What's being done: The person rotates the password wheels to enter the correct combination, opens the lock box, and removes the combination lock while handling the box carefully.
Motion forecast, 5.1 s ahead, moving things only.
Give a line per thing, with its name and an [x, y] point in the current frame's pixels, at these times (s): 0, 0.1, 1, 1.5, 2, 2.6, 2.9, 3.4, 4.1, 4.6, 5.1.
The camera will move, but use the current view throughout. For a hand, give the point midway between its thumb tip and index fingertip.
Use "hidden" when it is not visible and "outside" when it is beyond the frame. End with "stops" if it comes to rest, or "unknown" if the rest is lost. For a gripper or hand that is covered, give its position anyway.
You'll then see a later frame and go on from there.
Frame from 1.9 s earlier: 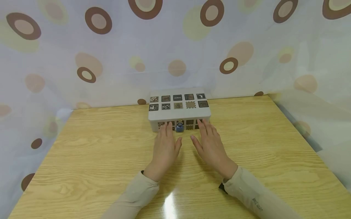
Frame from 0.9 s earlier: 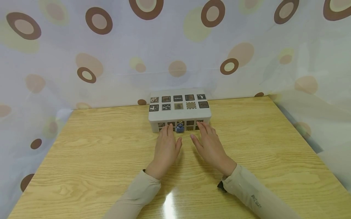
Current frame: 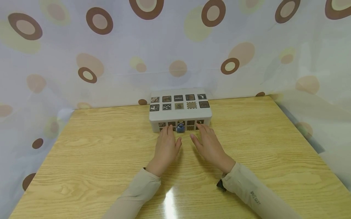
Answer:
right hand: [197, 129] [197, 129] [196, 128] [195, 129] [194, 129] [193, 129] [192, 128] [191, 128] [191, 129] stops

